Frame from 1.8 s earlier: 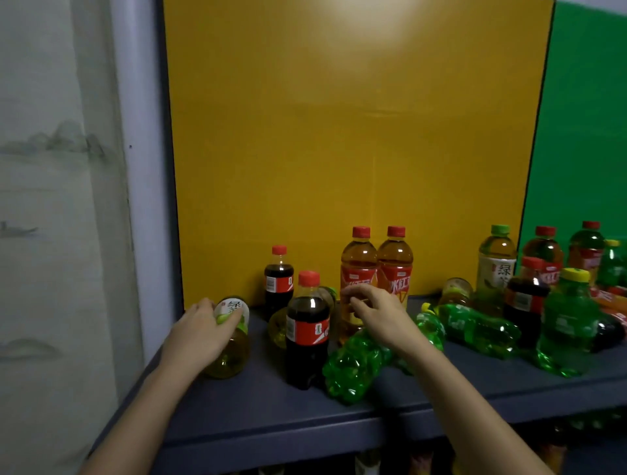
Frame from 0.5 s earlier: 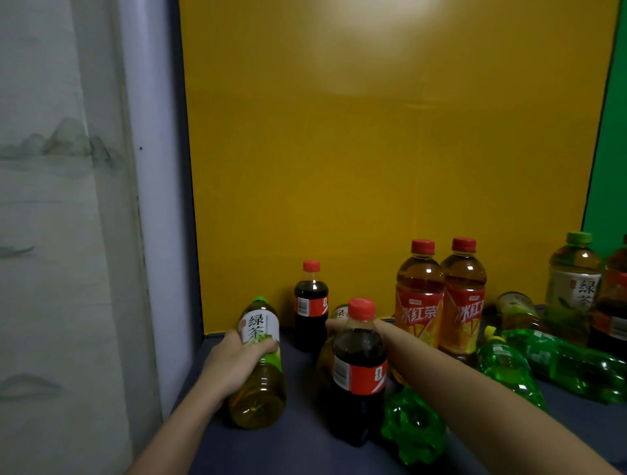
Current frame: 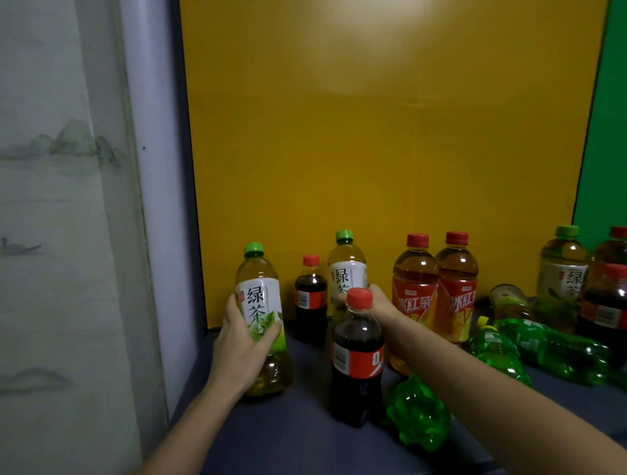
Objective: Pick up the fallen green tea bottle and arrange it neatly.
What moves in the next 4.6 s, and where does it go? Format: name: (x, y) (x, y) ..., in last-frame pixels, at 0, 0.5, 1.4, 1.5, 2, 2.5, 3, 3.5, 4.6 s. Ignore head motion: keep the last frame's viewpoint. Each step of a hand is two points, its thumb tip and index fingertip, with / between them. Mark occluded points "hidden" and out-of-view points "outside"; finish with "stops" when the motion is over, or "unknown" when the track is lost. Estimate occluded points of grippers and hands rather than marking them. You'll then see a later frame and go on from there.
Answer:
small green Sprite bottle: (417, 411) (417, 411) (448, 384) (437, 377) (425, 361) (416, 349) (428, 355) stops
small green Sprite bottle: (498, 353) (498, 353) (498, 353) (500, 371) (507, 364) (496, 352) (486, 349) stops
small green Sprite bottle: (554, 350) (554, 350) (554, 350) (554, 350) (554, 350) (554, 350) (554, 350) (550, 341) (514, 371)
left hand: (279, 319)/(237, 286) (290, 335)/(253, 299) (496, 383)/(468, 353) (482, 371)/(450, 338) (475, 361)/(427, 340) (457, 358)/(399, 318) (541, 376)/(513, 337) (563, 328)/(494, 312) (537, 349)/(468, 331)
right hand: (334, 304)/(343, 296) (322, 312)/(355, 283) (497, 323)/(515, 327) (481, 333)/(514, 345) (492, 338)/(504, 324) (482, 369)/(489, 315) (548, 331)/(530, 321) (552, 286)/(531, 275) (492, 309)/(519, 294)

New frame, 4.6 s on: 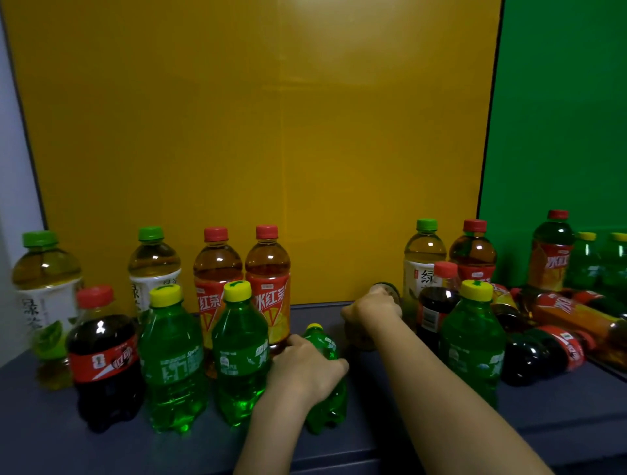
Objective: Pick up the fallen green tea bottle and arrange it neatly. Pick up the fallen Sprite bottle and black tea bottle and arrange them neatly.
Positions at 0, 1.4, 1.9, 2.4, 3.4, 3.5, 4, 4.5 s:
small green Sprite bottle: (323, 377) (311, 329) (311, 339) stops
green tea bottle: (372, 313) (364, 302) stops
small cola bottle: (544, 353) (544, 353) (544, 353) (544, 353) (547, 341) (545, 332) (522, 321) (548, 324)
iced black tea bottle: (578, 318) (578, 318) (578, 318) (578, 318) (577, 312) (580, 311) outside outside
left hand: (344, 354)/(291, 332) (339, 355)/(283, 308) (335, 376)/(287, 328) (577, 417)/(577, 416) (586, 346)/(545, 303) (592, 334)/(541, 295) (565, 326)/(501, 297) (593, 329)/(564, 295)
right hand: (345, 309)/(385, 293) (332, 345)/(365, 310) (350, 365)/(375, 313) (580, 389)/(573, 377) (579, 326)/(583, 305) (583, 321)/(588, 301) (617, 312)/outside outside

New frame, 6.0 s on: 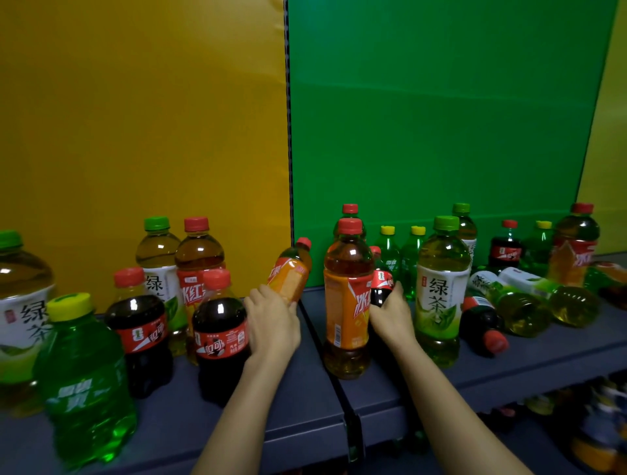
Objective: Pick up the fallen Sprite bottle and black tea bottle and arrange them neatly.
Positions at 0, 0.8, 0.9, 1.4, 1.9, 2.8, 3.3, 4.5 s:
small cola bottle: (380, 286) (381, 297) stops
small cola bottle: (482, 324) (482, 324) (482, 324) (482, 324) (482, 324) (491, 317) (486, 285) (482, 281)
green tea bottle: (509, 303) (509, 303) (509, 303) (509, 303) (509, 303) (502, 305) (526, 275) (514, 270)
left hand: (292, 297)/(266, 287) (293, 315)/(246, 290) (290, 321)/(245, 293) (400, 368)/(408, 362) (545, 341)/(519, 309) (522, 330)/(490, 295) (513, 287)/(484, 262) (588, 278)/(580, 274)
right hand: (355, 296)/(387, 279) (353, 320)/(383, 289) (357, 321)/(383, 292) (447, 358)/(432, 347) (554, 305)/(542, 300) (489, 290)/(497, 285) (522, 288)/(529, 263) (624, 272)/(612, 268)

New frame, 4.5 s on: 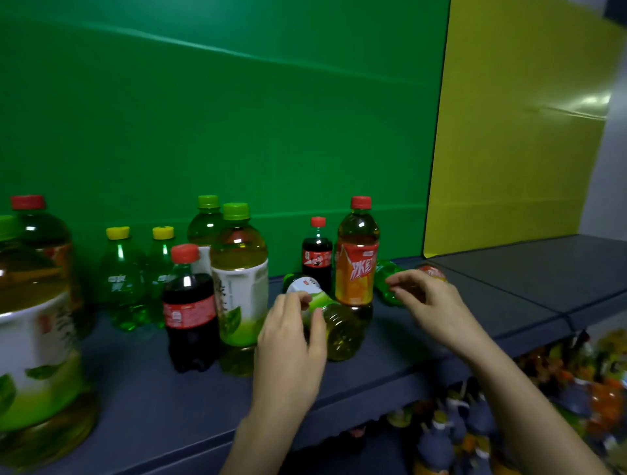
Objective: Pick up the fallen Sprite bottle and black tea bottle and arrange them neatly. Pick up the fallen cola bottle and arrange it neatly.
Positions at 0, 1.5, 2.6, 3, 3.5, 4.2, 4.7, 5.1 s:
green tea bottle: (326, 315) (327, 276) stops
small green Sprite bottle: (388, 282) (393, 270) stops
iced black tea bottle: (357, 261) (357, 261) (353, 258) (389, 266) (226, 321) hidden hidden hidden
iced black tea bottle: (431, 276) (431, 276) (447, 296) (490, 268) (391, 286) hidden hidden hidden
left hand: (318, 303)/(316, 295) (351, 288)/(299, 247) (376, 281)/(332, 266) (414, 287)/(366, 263) (310, 358)/(204, 321) unknown
right hand: (392, 288)/(381, 282) (378, 285)/(395, 245) (434, 274)/(442, 266) (468, 268)/(496, 224) (385, 316)/(380, 233) unknown

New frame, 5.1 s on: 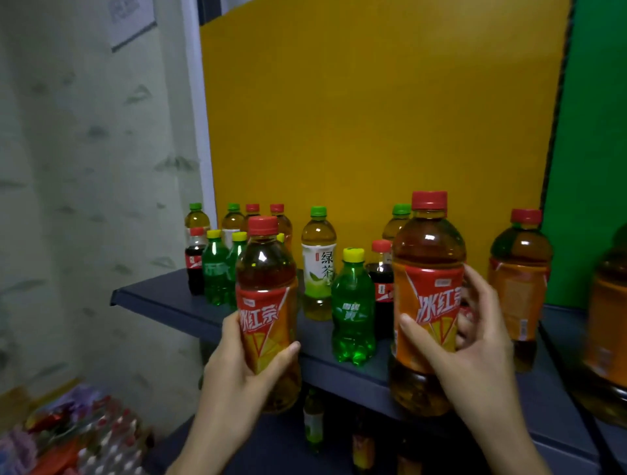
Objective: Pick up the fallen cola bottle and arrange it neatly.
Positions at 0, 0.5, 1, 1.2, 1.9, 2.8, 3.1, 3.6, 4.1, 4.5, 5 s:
small green Sprite bottle: (281, 241) (281, 241) (281, 241) (281, 241) (246, 271) outside hidden hidden hidden hidden hidden
iced black tea bottle: (266, 315) (307, 278) (320, 273) (315, 269) stops
iced black tea bottle: (427, 304) (508, 308) stops
left hand: (305, 347)/(267, 308) (326, 306)/(310, 277) (334, 301)/(315, 264) (296, 287)/(281, 255) (286, 294)/(263, 269) unknown
right hand: (403, 328)/(458, 255) (473, 320)/(542, 269) (462, 319)/(528, 288) (430, 311)/(489, 288) (314, 323)/(354, 302) unknown

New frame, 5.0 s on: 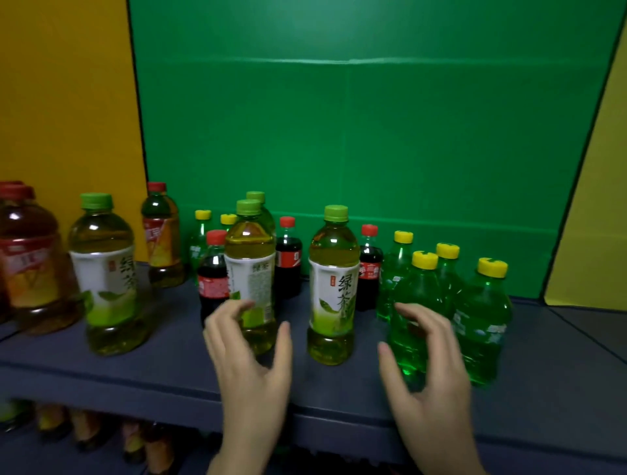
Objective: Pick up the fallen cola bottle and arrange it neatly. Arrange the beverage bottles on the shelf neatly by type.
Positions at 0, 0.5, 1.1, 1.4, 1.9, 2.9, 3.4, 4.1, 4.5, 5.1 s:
green tea bottle: (251, 277) (254, 274) (54, 314) outside outside outside outside outside stops
green tea bottle: (333, 285) (333, 286) (208, 295) outside outside outside outside outside stops
left hand: (288, 322)/(258, 296) (277, 300)/(236, 279) (101, 348)/(52, 304) outside outside outside outside outside outside outside
right hand: (381, 340)/(395, 297) (300, 315)/(338, 282) (156, 337)/(207, 291) outside outside outside outside outside outside outside

